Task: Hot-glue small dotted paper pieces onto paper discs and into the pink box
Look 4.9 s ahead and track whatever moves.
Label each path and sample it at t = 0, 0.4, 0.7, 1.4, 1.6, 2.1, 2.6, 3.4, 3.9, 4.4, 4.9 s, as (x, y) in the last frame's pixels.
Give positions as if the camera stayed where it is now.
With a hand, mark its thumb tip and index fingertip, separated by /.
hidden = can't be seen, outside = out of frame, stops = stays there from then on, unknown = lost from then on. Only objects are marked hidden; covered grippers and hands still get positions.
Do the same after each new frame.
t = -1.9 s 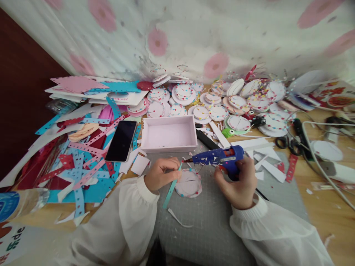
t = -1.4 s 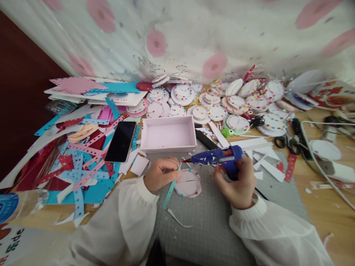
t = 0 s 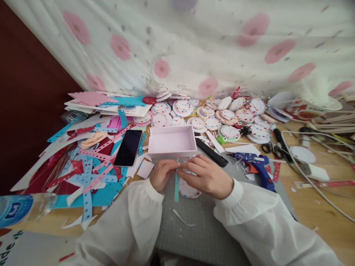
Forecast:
teal tweezers: (177, 185) (181, 189) (211, 165) (213, 164) (211, 165) (210, 167) (210, 167) (209, 171) (208, 175) (214, 162) (219, 156)
left hand: (180, 165)/(181, 169) (182, 165)/(181, 170) (180, 161)/(181, 174) (186, 174)/(182, 180) (187, 174)/(183, 180) (187, 173)/(183, 180) (188, 174)/(183, 180) (187, 174)/(182, 180) (188, 173)/(182, 180) (187, 173)/(182, 180) (182, 164)/(184, 162)
right hand: (183, 175)/(178, 174) (181, 177)/(180, 181) (205, 165)/(203, 162) (205, 167)/(205, 164) (204, 168)/(204, 165) (202, 170)/(202, 166) (202, 170)/(202, 166) (204, 173)/(201, 169) (202, 176)/(197, 171) (207, 166)/(207, 163) (216, 157)/(215, 155)

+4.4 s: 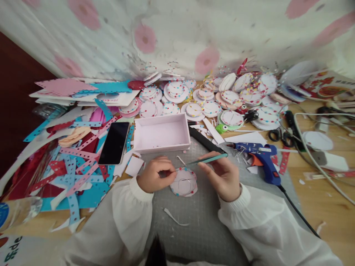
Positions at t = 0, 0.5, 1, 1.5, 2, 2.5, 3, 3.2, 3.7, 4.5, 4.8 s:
teal tweezers: (209, 160) (216, 152) (220, 152) (218, 155) (218, 156) (218, 157) (218, 157) (218, 158) (219, 162) (181, 151) (177, 152)
pink box: (162, 133) (162, 133) (161, 137) (161, 138) (161, 138) (161, 138) (161, 138) (160, 139) (161, 141) stops
left hand: (178, 172)/(173, 180) (172, 162)/(175, 159) (172, 163)/(170, 154) (174, 169)/(170, 158) (173, 168)/(170, 158) (170, 164)/(170, 157) (171, 165)/(171, 156) (167, 165)/(171, 155) (165, 167)/(171, 156) stops
right hand: (200, 164)/(200, 160) (211, 153)/(211, 150) (215, 151)/(218, 150) (209, 154)/(216, 154) (208, 154)/(214, 154) (209, 154)/(213, 154) (209, 155)/(214, 154) (208, 157)/(214, 156) (207, 163)/(212, 159) (188, 149)/(185, 154) (186, 149)/(183, 154)

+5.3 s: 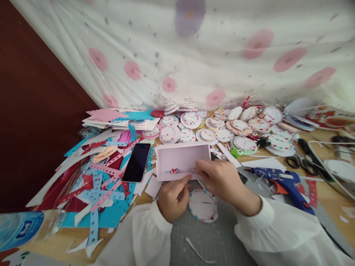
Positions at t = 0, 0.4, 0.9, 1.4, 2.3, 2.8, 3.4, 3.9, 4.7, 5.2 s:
blue hot glue gun: (285, 178) (285, 178) (285, 178) (285, 178) (285, 178) (285, 178) (285, 178) (285, 178) (285, 178) (299, 173)
teal tweezers: (195, 171) (219, 159) (238, 185) (236, 188) (222, 186) (232, 185) (229, 188) (234, 191) (184, 203) (176, 201)
left hand: (185, 186)/(193, 176) (185, 184)/(191, 170) (186, 184)/(189, 164) (194, 187)/(199, 185) (199, 182)/(198, 183) (202, 180)/(202, 184) (205, 185)/(204, 188) (201, 180)/(206, 187) (196, 184)/(189, 196) (193, 185)/(184, 196)
right hand: (205, 170)/(202, 174) (211, 159)/(219, 161) (230, 182)/(240, 186) (231, 186)/(241, 189) (217, 186)/(227, 188) (227, 184)/(237, 186) (223, 187)/(234, 189) (232, 190)/(243, 198) (264, 186)/(297, 184) (274, 181)/(304, 182)

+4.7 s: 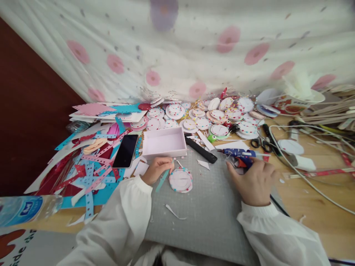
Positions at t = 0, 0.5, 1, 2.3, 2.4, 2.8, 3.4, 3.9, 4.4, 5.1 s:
blue hot glue gun: (244, 155) (252, 150) (209, 154) (206, 155) (206, 155) (206, 156) (206, 156) (234, 150) (238, 154) (242, 154)
teal tweezers: (163, 180) (156, 178) (156, 178) (158, 179) (158, 179) (158, 179) (158, 179) (158, 179) (161, 180) (166, 187)
right hand: (228, 163)/(251, 159) (234, 158)/(254, 157) (203, 163)/(209, 161) (203, 165)/(208, 162) (203, 165)/(208, 162) (203, 165)/(208, 162) (203, 165)/(208, 163) (219, 158)/(231, 156) (226, 162)/(238, 151) (165, 173)/(164, 176)

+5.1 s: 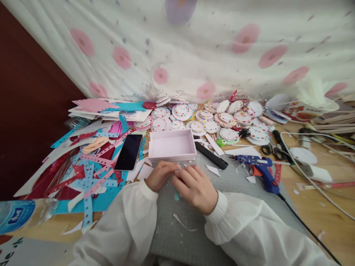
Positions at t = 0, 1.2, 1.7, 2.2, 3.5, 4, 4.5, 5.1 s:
teal tweezers: (176, 195) (208, 171) (208, 172) (209, 171) (206, 173) (207, 173) (211, 173) (206, 172)
left hand: (181, 166)/(177, 175) (191, 201)/(194, 174) stops
right hand: (176, 180)/(174, 183) (201, 171)/(202, 171) (200, 172)/(202, 172) (202, 171)/(203, 170) (198, 170)/(202, 171) (199, 170)/(203, 171) (202, 170)/(206, 171) (198, 170)/(201, 170)

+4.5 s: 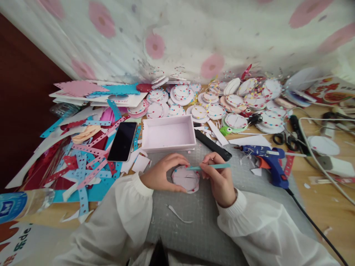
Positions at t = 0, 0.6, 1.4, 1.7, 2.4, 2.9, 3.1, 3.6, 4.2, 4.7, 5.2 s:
teal tweezers: (210, 167) (204, 166) (207, 168) (206, 168) (211, 168) (207, 170) (207, 170) (209, 170) (215, 168) (232, 160) (224, 162)
pink box: (169, 133) (169, 133) (169, 133) (169, 133) (169, 133) (169, 133) (169, 133) (169, 133) (169, 133) (169, 133) (170, 141)
left hand: (187, 196)/(192, 168) (187, 198)/(191, 168) (187, 197)/(191, 168) (186, 197)/(190, 168) (186, 196)/(191, 167) (187, 195)/(191, 166) (186, 196)/(190, 168) (187, 195)/(191, 168) (186, 195)/(191, 167) (176, 164)/(179, 142) (184, 186)/(185, 160)
right hand: (201, 163)/(205, 164) (195, 163)/(199, 163) (197, 166)/(201, 166) (196, 166)/(200, 165) (201, 164)/(205, 164) (196, 166)/(200, 165) (196, 166)/(200, 166) (198, 165)/(202, 165) (205, 163)/(210, 164) (220, 155)/(225, 155) (213, 159)/(220, 159)

